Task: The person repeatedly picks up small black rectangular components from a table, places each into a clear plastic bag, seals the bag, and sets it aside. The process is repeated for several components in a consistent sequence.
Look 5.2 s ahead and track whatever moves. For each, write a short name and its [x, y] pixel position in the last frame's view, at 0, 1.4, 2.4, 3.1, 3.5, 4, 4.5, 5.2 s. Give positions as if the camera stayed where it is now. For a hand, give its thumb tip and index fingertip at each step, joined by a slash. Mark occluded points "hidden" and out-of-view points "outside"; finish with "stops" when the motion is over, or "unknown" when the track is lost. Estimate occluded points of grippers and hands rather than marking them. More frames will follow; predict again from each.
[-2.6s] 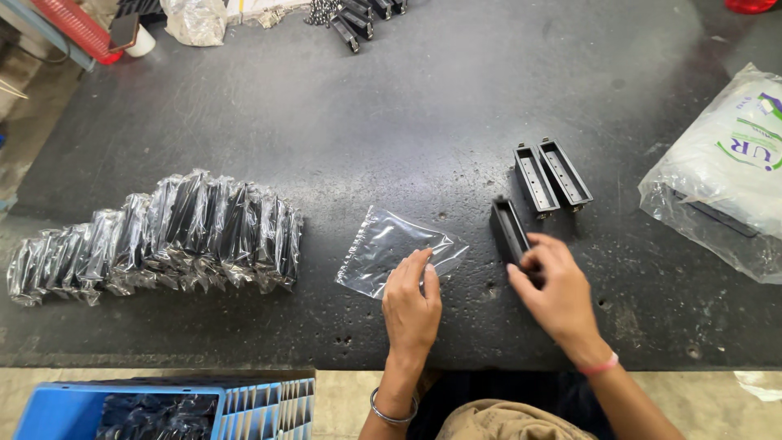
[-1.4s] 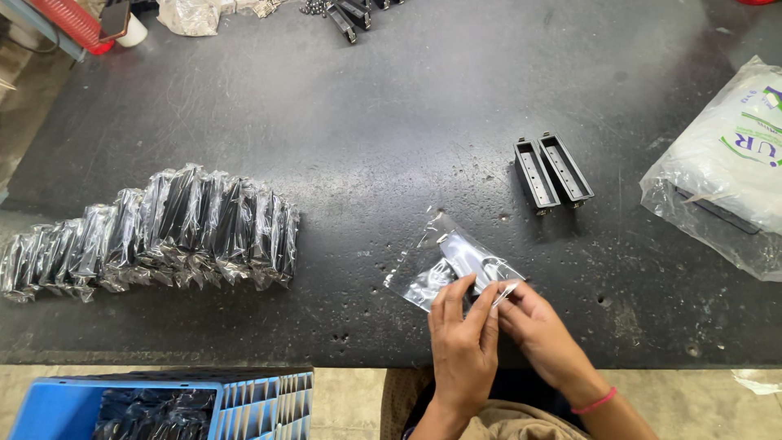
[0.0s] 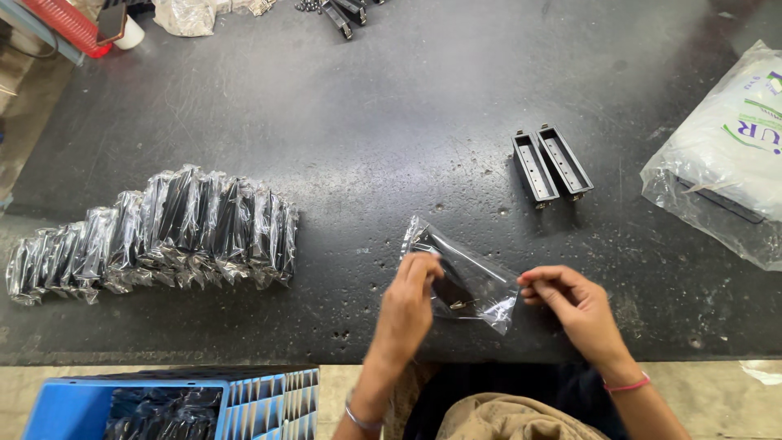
black rectangular component: [445, 281] [435, 295] hidden [414, 246] [440, 300] [453, 309] [498, 295] [467, 299]
small clear plastic bag: [459, 279] [439, 296] hidden [409, 239] [448, 304] [462, 312] [499, 289] [464, 303]
left hand: [430, 281]/[439, 271] [433, 244]/[417, 241] unknown

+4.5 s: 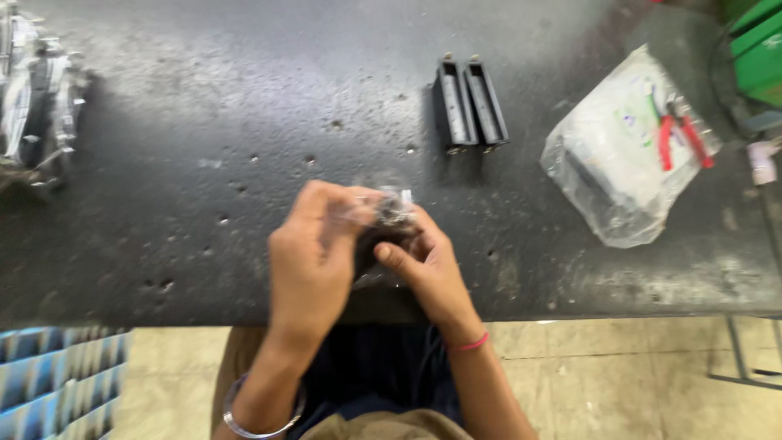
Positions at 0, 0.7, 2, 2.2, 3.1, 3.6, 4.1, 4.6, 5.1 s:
black rectangular component: [376, 238] [339, 240] [363, 231] [357, 220] [365, 122] [366, 115] [373, 119] [373, 119] [382, 117]
small clear plastic bag: [379, 232] [336, 244] [367, 229] [359, 217] [373, 115] [372, 110] [382, 113] [378, 114] [386, 113]
left hand: [362, 206]/[358, 208] [338, 240]/[317, 206] [358, 220]/[354, 164] [370, 190]/[361, 121] [369, 115]/[364, 82] [370, 115]/[364, 85] [376, 112]/[364, 95] [381, 111]/[368, 99] [385, 120]/[389, 86]
right hand: [380, 250]/[382, 205] [350, 241]/[350, 212] [364, 237]/[366, 189] [377, 205]/[374, 164] [400, 100]/[389, 94] [459, 84]/[452, 80] [394, 116]/[388, 93] [396, 110]/[385, 90] [410, 102]/[402, 94]

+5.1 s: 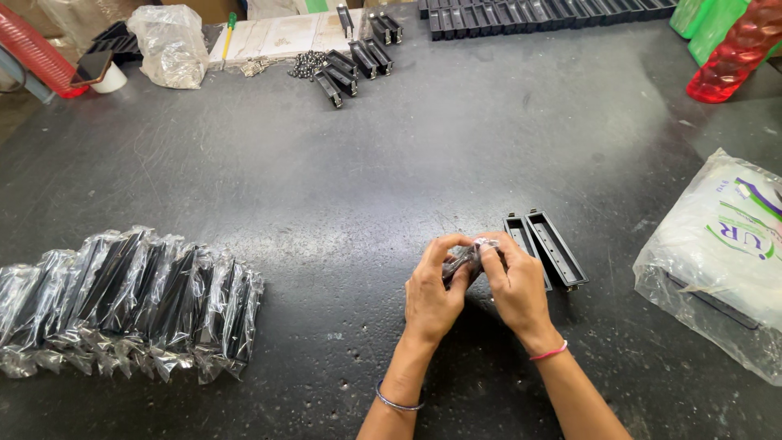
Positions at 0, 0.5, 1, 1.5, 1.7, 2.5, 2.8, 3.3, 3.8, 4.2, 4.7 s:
black rectangular component: [464, 263] [463, 264] [470, 267] [460, 272] [463, 272] [457, 266] [454, 263] [450, 260] [453, 255] [420, 241] [42, 198]
small clear plastic bag: [467, 259] [468, 260] [470, 264] [461, 270] [465, 270] [457, 264] [454, 262] [448, 258] [453, 253] [422, 238] [43, 193]
right hand: [485, 246]/[478, 240] [482, 245]/[472, 241] [487, 253]/[472, 242] [478, 257]/[468, 249] [479, 252]/[475, 246] [462, 256]/[464, 255] [471, 252]/[473, 254] [458, 248]/[454, 244] [464, 250]/[467, 242] [450, 222]/[452, 210] [430, 204]/[426, 218]

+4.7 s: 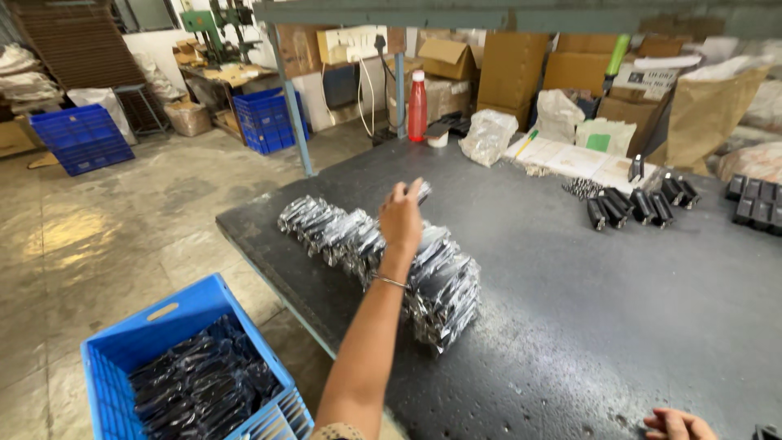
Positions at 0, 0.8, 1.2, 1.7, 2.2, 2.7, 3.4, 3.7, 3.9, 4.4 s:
left hand: [412, 194]/[424, 164] [607, 306]/[595, 263] [630, 370]/[614, 328] [617, 357]/[613, 338] [619, 346]/[625, 341] [617, 354]/[621, 345] outside [649, 392]/[647, 388] [591, 348]/[593, 352] outside/[654, 436]
right hand: [666, 370]/[648, 381] [658, 395]/[645, 397] [657, 410]/[653, 411] outside outside outside outside outside outside/[729, 431] outside

